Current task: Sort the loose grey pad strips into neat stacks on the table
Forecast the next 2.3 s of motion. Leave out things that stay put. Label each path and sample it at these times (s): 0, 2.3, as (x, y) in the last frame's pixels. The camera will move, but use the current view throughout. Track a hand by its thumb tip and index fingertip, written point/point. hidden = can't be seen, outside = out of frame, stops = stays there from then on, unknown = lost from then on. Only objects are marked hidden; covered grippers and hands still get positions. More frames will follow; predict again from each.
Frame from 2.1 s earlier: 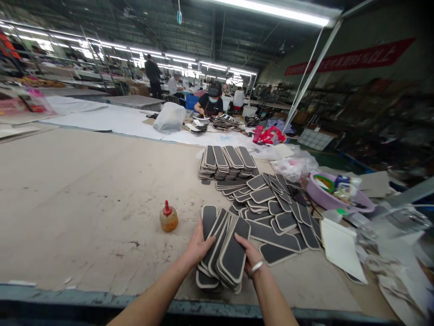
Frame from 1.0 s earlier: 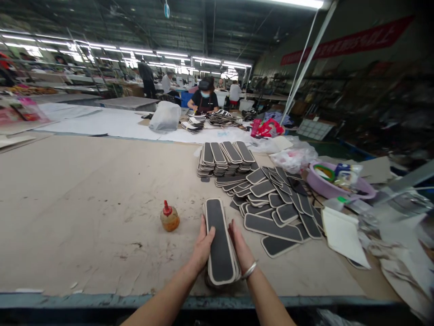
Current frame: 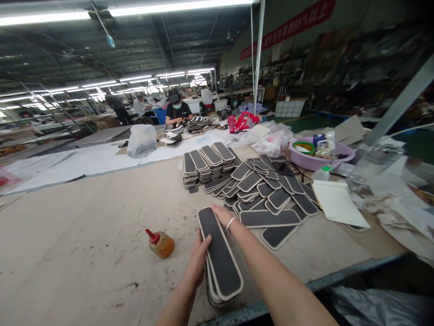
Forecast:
thick stack of grey pad strips: (220, 254) (212, 273)
left hand: (211, 233)/(207, 225) (204, 263)/(213, 257)
right hand: (210, 204)/(209, 204) (203, 270)/(222, 232)

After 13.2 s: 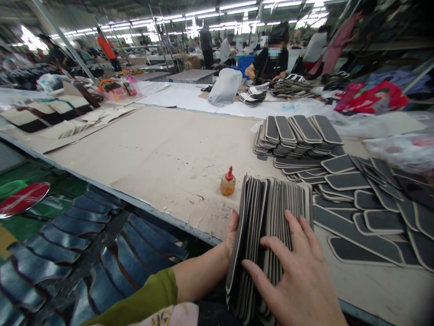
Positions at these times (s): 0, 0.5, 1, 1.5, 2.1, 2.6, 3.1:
thick stack of grey pad strips: (268, 240) (269, 232) (275, 230) (256, 239) (264, 233) stops
pair of grey pad strips: (356, 241) (356, 241) (356, 241) (356, 241) (347, 235) outside (376, 255)
right hand: (253, 260)/(263, 246) (261, 260)/(265, 237) (266, 259)/(270, 240) (335, 245)/(338, 233) (382, 236)/(430, 262) (426, 284)/outside (377, 263)/(375, 256)

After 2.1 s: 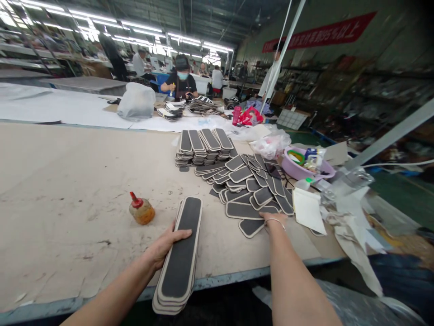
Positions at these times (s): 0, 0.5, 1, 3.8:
thick stack of grey pad strips: (180, 254) (180, 254) (180, 255) (184, 245)
pair of grey pad strips: (250, 216) (287, 256) (256, 227) hidden
right hand: (263, 208)/(283, 213) (278, 232)/(284, 212) (256, 233)/(258, 227) (189, 236)/(179, 236)

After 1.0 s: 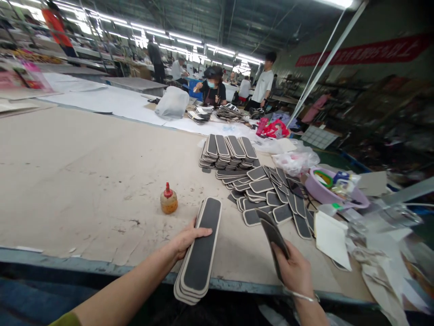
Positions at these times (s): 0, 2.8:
thick stack of grey pad strips: (201, 248) (205, 240)
right hand: (275, 246)/(276, 241) (213, 232)/(200, 231)

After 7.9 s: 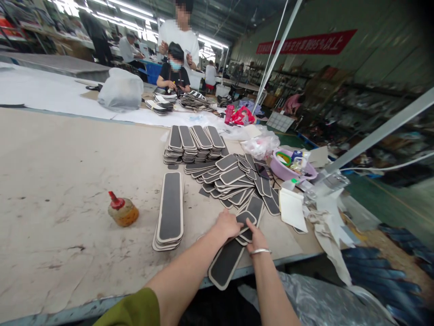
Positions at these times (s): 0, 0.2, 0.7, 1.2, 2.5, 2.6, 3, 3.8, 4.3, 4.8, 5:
small bundle of grey pad strips: (239, 235) (239, 234) (301, 192) (256, 219) (222, 258) (221, 261) (216, 265) (213, 264) stops
left hand: (245, 224)/(234, 221) (241, 226)/(238, 219) (273, 220)/(262, 188) (250, 227)/(247, 207) (214, 232)/(232, 247) (213, 234)/(231, 250) (216, 238)/(230, 244) (217, 241)/(230, 242) stops

